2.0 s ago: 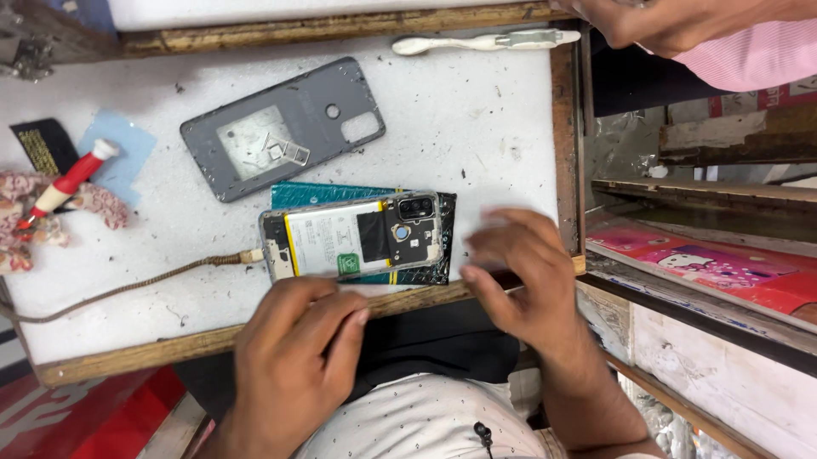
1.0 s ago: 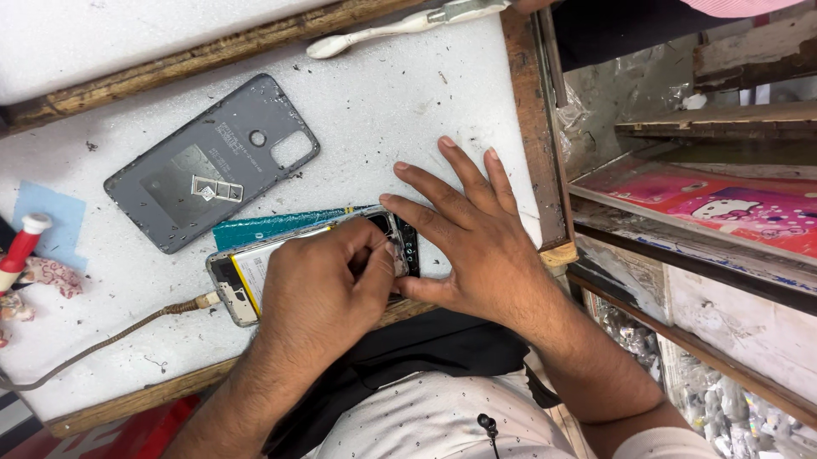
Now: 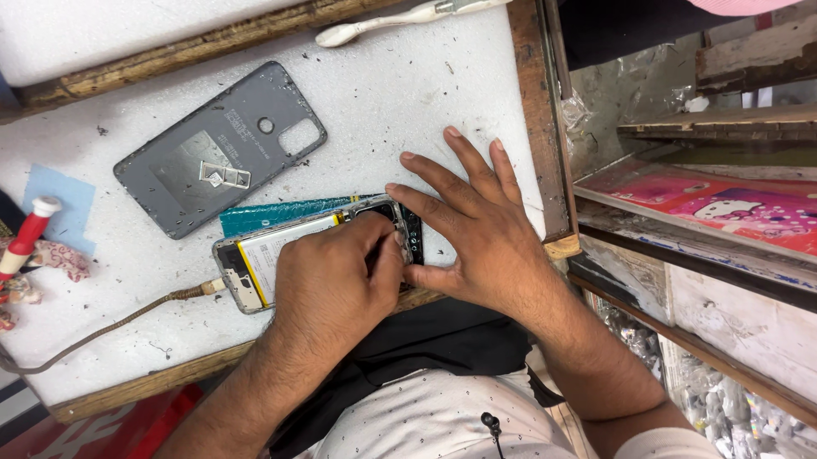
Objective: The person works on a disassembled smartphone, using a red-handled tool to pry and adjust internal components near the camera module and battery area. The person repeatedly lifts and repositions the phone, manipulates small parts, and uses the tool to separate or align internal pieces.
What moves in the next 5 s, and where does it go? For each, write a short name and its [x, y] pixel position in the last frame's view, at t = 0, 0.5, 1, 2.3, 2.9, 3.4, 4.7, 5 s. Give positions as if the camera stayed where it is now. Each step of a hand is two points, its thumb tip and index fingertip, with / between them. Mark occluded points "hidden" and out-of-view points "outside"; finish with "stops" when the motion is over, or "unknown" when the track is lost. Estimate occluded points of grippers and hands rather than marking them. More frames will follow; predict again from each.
opened smartphone with exposed battery: [311, 252] [310, 254] [316, 256] [319, 245] [331, 240] [331, 240] [325, 237] [323, 239]
left hand: [394, 241]/[386, 239] [397, 249]/[387, 249] [402, 262]/[392, 268] [358, 280]/[358, 263] [404, 333]/[403, 329] [324, 292]/[316, 288] [368, 214]/[371, 200] [364, 217]/[368, 199]
right hand: [402, 283]/[391, 193] [399, 285]/[391, 195] [398, 284]/[389, 196] [402, 289]/[398, 191] [421, 335]/[426, 320] [450, 221]/[459, 224] [397, 275]/[393, 239] [398, 276]/[394, 238]

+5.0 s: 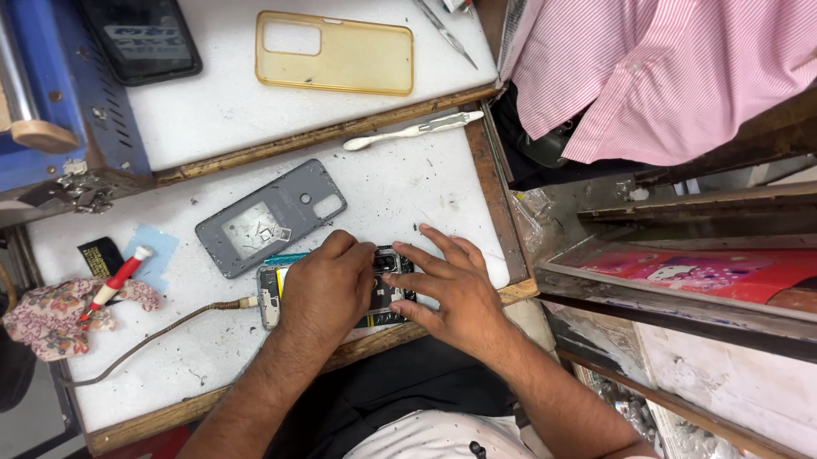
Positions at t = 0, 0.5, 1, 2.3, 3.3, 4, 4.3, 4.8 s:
left hand: [367, 264]/[370, 251] [343, 296]/[341, 284] [344, 299]/[341, 280] [350, 285]/[345, 271] [340, 280]/[340, 268] [339, 281]/[338, 267] [340, 276]/[337, 263] [339, 293]/[338, 280]
right hand: [396, 312]/[391, 281] [393, 249]/[387, 235] [385, 253]/[374, 243] [387, 254]/[366, 249] [388, 252]/[365, 252] [387, 251]/[367, 250] [388, 248]/[367, 246] [398, 260]/[366, 256]

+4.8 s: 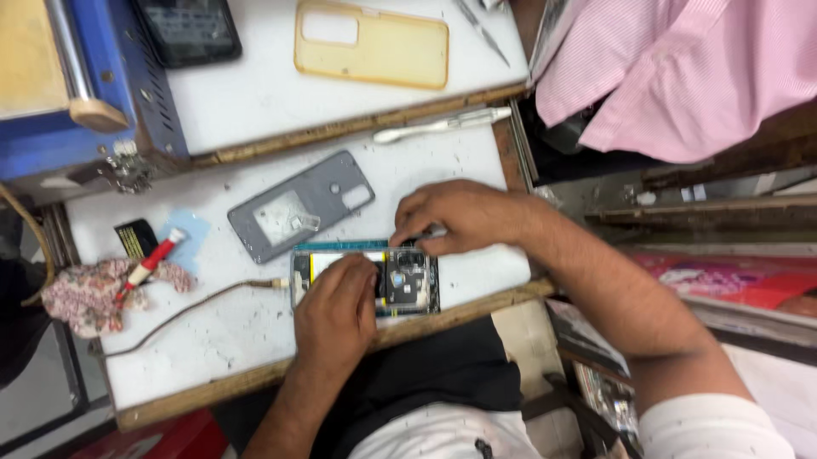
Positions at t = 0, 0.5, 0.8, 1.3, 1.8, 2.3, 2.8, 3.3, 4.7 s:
opened smartphone with exposed battery: [361, 282] [361, 276] [362, 274] [364, 275] [364, 279] [367, 274] [371, 266] [361, 268] [366, 291]
left hand: [370, 279]/[370, 266] [374, 276]/[372, 261] [373, 278]/[371, 263] [374, 277]/[372, 260] [372, 286]/[372, 271] [372, 259]/[370, 246] [364, 237]/[362, 229] [354, 247]/[354, 239] [365, 278]/[362, 267]
right hand: [427, 250]/[396, 244] [423, 246]/[396, 241] [423, 251]/[405, 240] [439, 278]/[426, 254] [436, 291]/[420, 264] [438, 280]/[424, 250] [441, 292]/[424, 263] [434, 289]/[424, 257] [428, 294]/[414, 260]

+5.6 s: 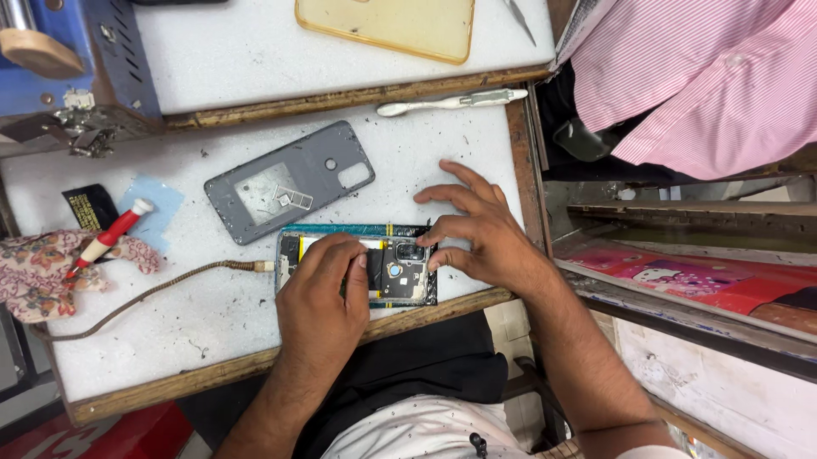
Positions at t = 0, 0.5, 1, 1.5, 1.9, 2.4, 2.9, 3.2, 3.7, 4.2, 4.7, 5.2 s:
opened smartphone with exposed battery: [354, 268] [350, 262] [339, 253] [346, 255] [355, 270] [352, 272] [347, 270] [345, 271] [347, 269] [350, 268] [359, 260] [354, 262]
pink floral cloth: [49, 272] [49, 272] [49, 272] [49, 272] [49, 272] outside [361, 266] [410, 251] [352, 253] [342, 261] [279, 258] [288, 257]
left hand: [360, 259]/[357, 247] [358, 257]/[353, 244] [289, 289]/[284, 273] [192, 327]/[180, 316] [114, 325]/[74, 304] [43, 312]/[25, 296] [353, 265]/[361, 232] [394, 257]/[403, 231] [331, 239]/[338, 228] [321, 256]/[330, 226] [279, 259]/[279, 230] [289, 262]/[288, 239]
right hand: [426, 271]/[421, 248] [466, 253]/[471, 249] [484, 268]/[486, 270] [387, 295]/[396, 259] [384, 312]/[379, 259] [400, 307]/[412, 234] [411, 306]/[416, 261] [406, 303]/[420, 267] [407, 303]/[416, 260] [405, 300]/[412, 257] [408, 295]/[415, 248] [406, 294]/[422, 256]

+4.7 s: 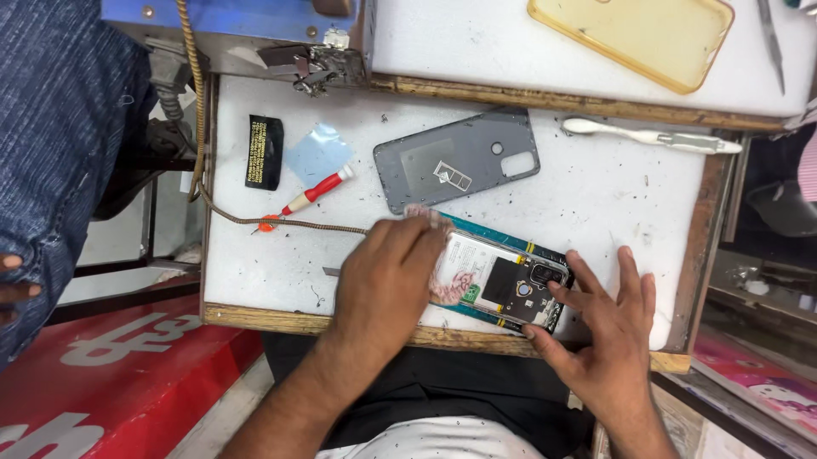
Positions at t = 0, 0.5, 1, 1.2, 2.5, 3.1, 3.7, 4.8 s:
red-handled screwdriver: [310, 195] [310, 195] [310, 195] [310, 195] [317, 187] [259, 180] [324, 188] [347, 257]
pink floral cloth: [435, 259] [437, 259] [479, 322] [448, 310] [253, 135] stops
left hand: [427, 255]/[440, 228] [432, 260]/[443, 238] [477, 325]/[490, 295] [448, 317]/[452, 296] [309, 224]/[305, 196] [284, 189]/[214, 152] [345, 193]/[299, 158] [378, 269]/[292, 217]
right hand: [528, 331]/[554, 288] [527, 330]/[560, 299] [528, 326]/[553, 297] [535, 336]/[560, 307] [583, 313]/[586, 286] [600, 304]/[598, 311] [579, 301]/[597, 283] [436, 299]/[450, 259]

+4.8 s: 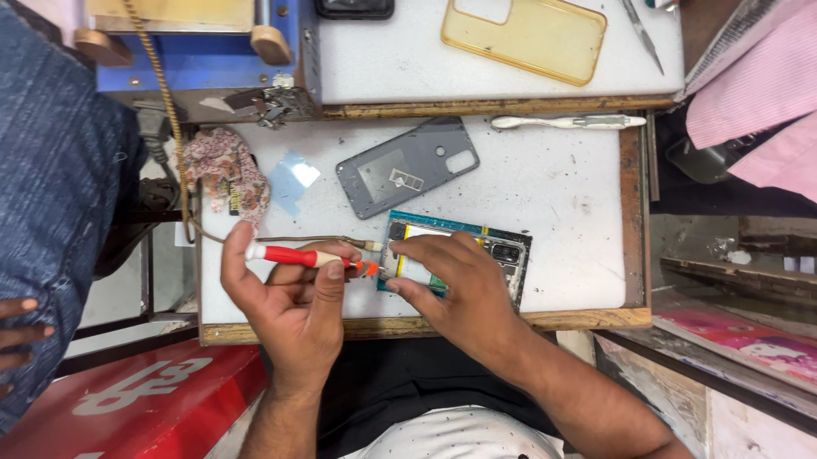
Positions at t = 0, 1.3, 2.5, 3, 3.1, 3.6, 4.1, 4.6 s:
red-handled screwdriver: [310, 259] [367, 310] [329, 267] [344, 250] [347, 250] [389, 259] hidden hidden
left hand: [336, 263]/[256, 226] [394, 317]/[322, 290] [353, 267]/[287, 245] [363, 252]/[310, 225] [365, 254]/[314, 227] [402, 265]/[409, 247] [405, 256]/[416, 232] [420, 253]/[432, 233]
right hand: [394, 288]/[400, 249] [432, 307]/[436, 296] [414, 288]/[411, 263] [419, 292]/[415, 272] [419, 291]/[415, 271] [420, 295]/[422, 271] [439, 294]/[440, 266] [450, 300]/[445, 271]

